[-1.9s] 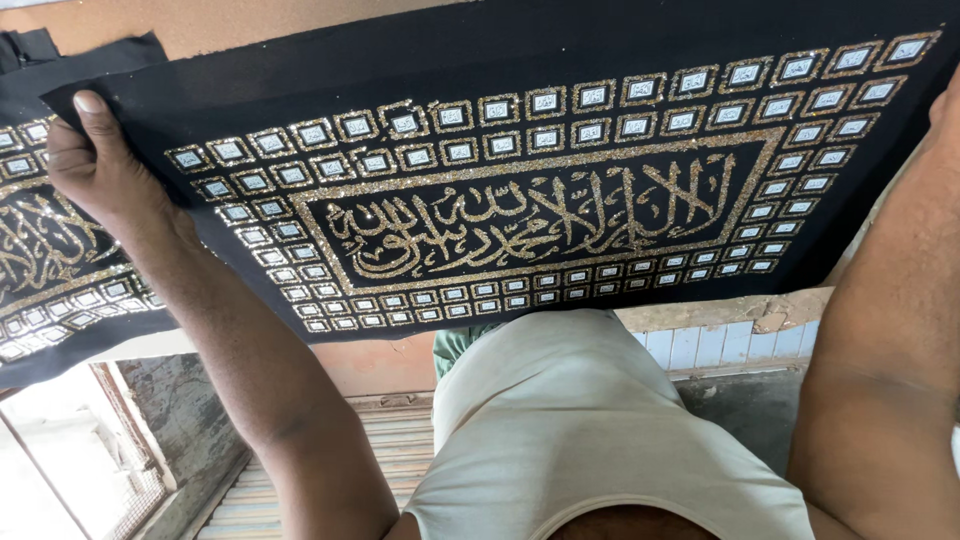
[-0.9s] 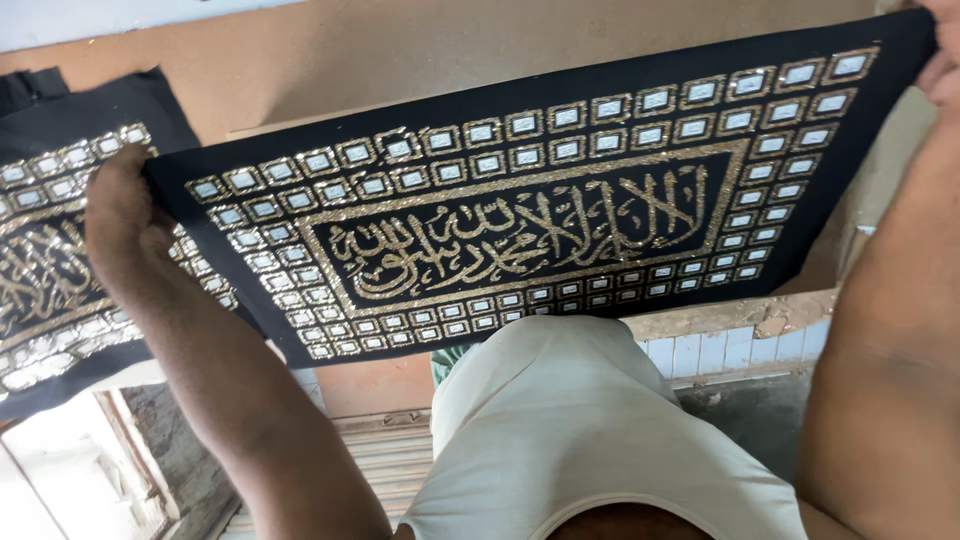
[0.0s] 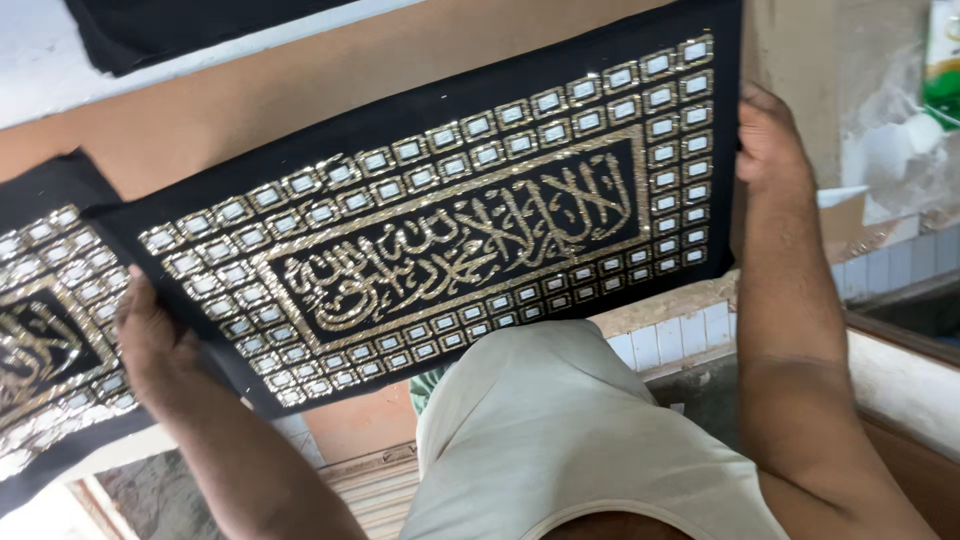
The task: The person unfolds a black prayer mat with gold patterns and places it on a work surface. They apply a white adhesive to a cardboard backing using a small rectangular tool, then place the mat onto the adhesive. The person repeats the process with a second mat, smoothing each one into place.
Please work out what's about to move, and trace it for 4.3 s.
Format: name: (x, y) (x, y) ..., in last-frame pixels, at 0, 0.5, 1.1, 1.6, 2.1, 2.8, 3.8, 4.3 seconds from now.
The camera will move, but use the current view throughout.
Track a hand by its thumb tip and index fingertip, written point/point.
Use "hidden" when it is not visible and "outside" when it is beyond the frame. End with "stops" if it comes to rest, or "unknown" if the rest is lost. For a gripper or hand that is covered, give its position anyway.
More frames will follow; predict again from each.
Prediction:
black mat with gold calligraphy: (465, 240) (491, 229) (460, 237) (435, 235) (429, 220) (433, 209) (440, 216) (459, 203)
left hand: (130, 270)/(159, 277) (152, 249)/(182, 242) (138, 255)/(164, 262) (194, 234)/(198, 246) unknown
right hand: (722, 98)/(718, 82) (738, 74)/(711, 78) (734, 68)/(711, 75) (717, 78)/(706, 107) (701, 209)/(707, 210) (704, 213)/(689, 213) (675, 270)/(713, 225) (689, 256)/(715, 228)

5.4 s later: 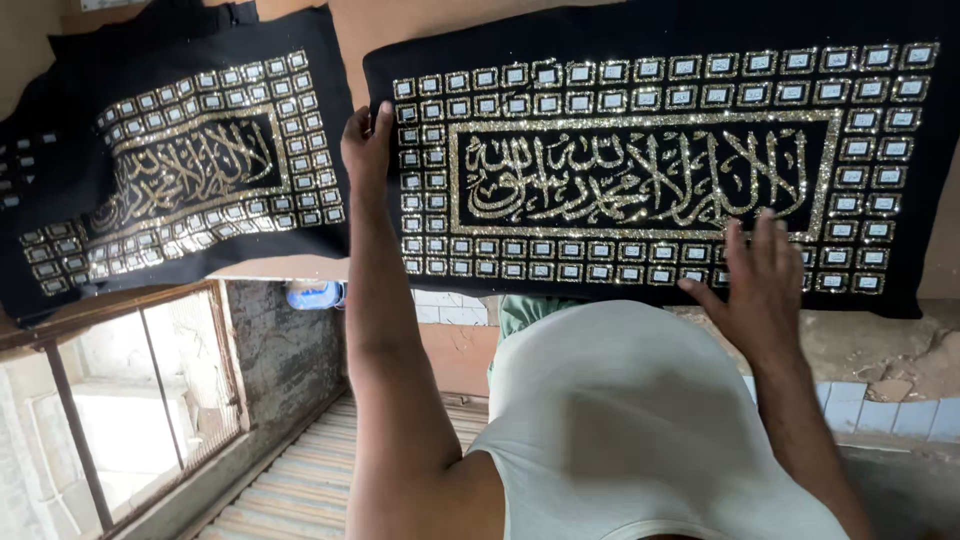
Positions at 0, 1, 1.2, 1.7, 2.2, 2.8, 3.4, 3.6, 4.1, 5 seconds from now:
black mat with gold calligraphy: (633, 175) (648, 191) (647, 193) (640, 192) (626, 193) (614, 203) (610, 188) (611, 190) (614, 181) (628, 207)
left hand: (390, 103)/(370, 108) (392, 49)/(396, 68) (396, 55)/(400, 69) (391, 43)/(368, 50) (462, 97)/(416, 54) (457, 100)/(407, 57) (456, 156)/(392, 129) (453, 223)/(393, 191) (449, 227)/(393, 196) (611, 350)/(589, 272)
right hand: (683, 286)/(740, 223) (654, 291)/(711, 228) (655, 291)/(713, 230) (667, 272)/(721, 222) (846, 81)/outside (893, 53)/outside (884, 103)/outside (842, 210)/(939, 173) (840, 220)/(945, 180) (651, 341)/(675, 275)

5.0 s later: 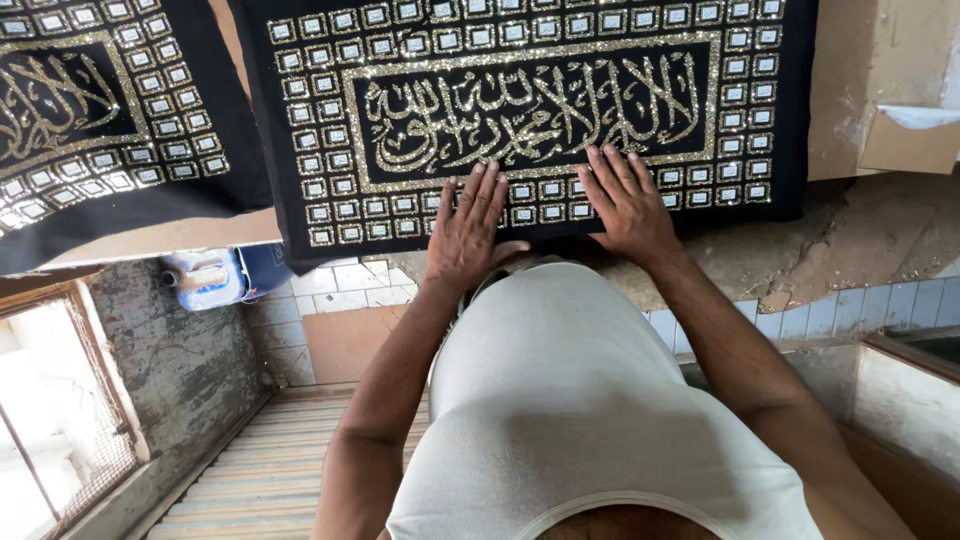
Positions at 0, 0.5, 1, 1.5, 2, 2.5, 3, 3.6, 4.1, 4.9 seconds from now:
black mat with gold calligraphy: (533, 112) (508, 110) (499, 108) (502, 105) outside outside outside outside outside outside
small rectangular glue spreader card: (912, 139) (912, 139) (912, 139) (912, 139) (912, 139) (912, 139) (912, 139) (912, 139) (942, 143) outside
left hand: (531, 250)/(500, 173) (465, 219)/(465, 170) (384, 252)/(317, 264) (517, 224)/(510, 215) (510, 144)/(504, 141) outside outside outside outside (646, 22)/outside
right hand: (567, 236)/(583, 165) (652, 203)/(655, 160) (766, 237)/(817, 204) (699, 306)/(709, 293) (695, 289)/(703, 286) (672, 290)/(680, 288) (660, 309)/(665, 307) (676, 289)/(689, 287) (910, 169)/(903, 192) outside

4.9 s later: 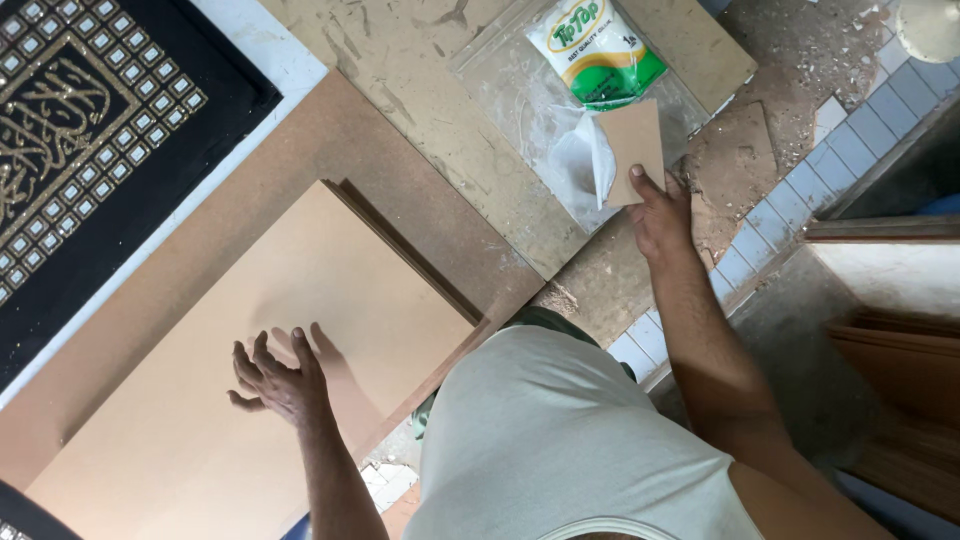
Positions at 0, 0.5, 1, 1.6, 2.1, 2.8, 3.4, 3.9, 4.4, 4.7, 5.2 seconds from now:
large brown backing board: (262, 402) (262, 402) (262, 402) (303, 358) (274, 383) (254, 408) stops
small rectangular glue spreader card: (630, 153) (573, 143) (556, 207) (386, 350) (323, 494) (222, 521) outside outside (172, 536) outside (247, 470)
left hand: (298, 329)/(261, 335) (328, 328)/(282, 332) (320, 340)/(282, 338) (145, 514)/(120, 522) (141, 511)/(108, 527) (141, 504)/(115, 515) (129, 513)/(127, 513) (126, 514)/(126, 514) (125, 516)/(124, 516) stops
right hand: (634, 170)/(637, 153) (589, 168)/(583, 146) (577, 215)/(576, 202) (411, 362)/(409, 345) (366, 476)/(340, 474) (263, 532)/(245, 522) outside outside outside/(211, 538) outside (269, 487)/(272, 472)

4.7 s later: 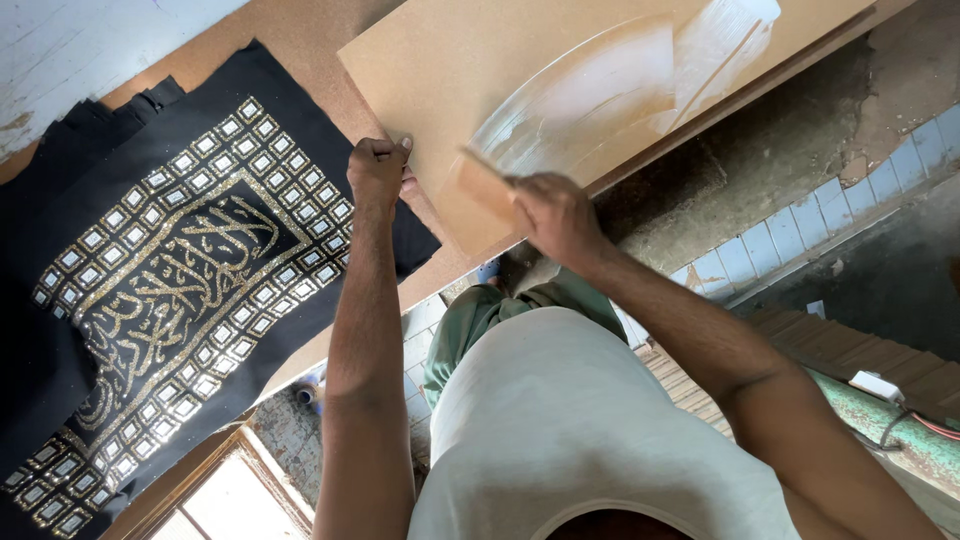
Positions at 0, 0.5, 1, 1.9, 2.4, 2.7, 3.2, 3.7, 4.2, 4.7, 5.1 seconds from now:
large brown backing board: (593, 52) (593, 52) (593, 52) (605, 43) outside outside outside outside outside stops
small rectangular glue spreader card: (492, 177) (649, 56) (528, 165) (675, 150) (932, 53) outside (859, 54) (710, 186) (638, 193) (631, 168) (624, 201)
left hand: (408, 139)/(398, 152) (409, 137)/(399, 151) (407, 141)/(397, 151) (381, 128)/(378, 142) (392, 110)/(366, 125) (570, 149)/(539, 142) (649, 164)/(645, 157) (572, 122)/(547, 72) (578, 117)/(554, 73) (555, 111)/(557, 74) (554, 110)/(556, 74)
right hand: (508, 205)/(505, 194) (640, 105)/(639, 93) (561, 194)/(557, 178) (692, 173)/(682, 167) (935, 82)/(926, 70) outside (880, 76)/(863, 71) (742, 190)/(732, 171) (680, 195)/(676, 183) (662, 180)/(661, 163) (667, 210)/(661, 198)

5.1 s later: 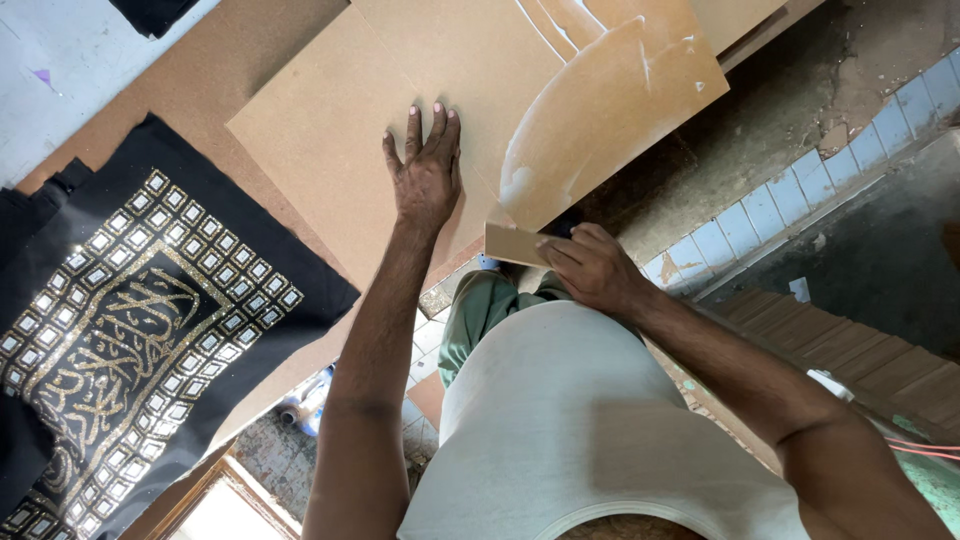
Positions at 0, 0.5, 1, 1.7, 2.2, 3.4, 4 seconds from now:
large brown backing board: (518, 30) (540, 59) (500, 58) (483, 56) (485, 60) (467, 67) (467, 67)
small rectangular glue spreader card: (522, 246) (787, 190) outside outside (668, 123) outside outside
left hand: (454, 152)/(451, 115) (582, 239)/(576, 179) (430, 287)/(358, 236) (419, 289)/(333, 271) (412, 290)/(317, 275) (423, 283)/(325, 277) (423, 281)/(325, 277)
right hand: (564, 252)/(557, 240) (793, 213)/(782, 196) (857, 4)/outside outside (706, 124)/(684, 112) outside (529, 27)/(524, 20)

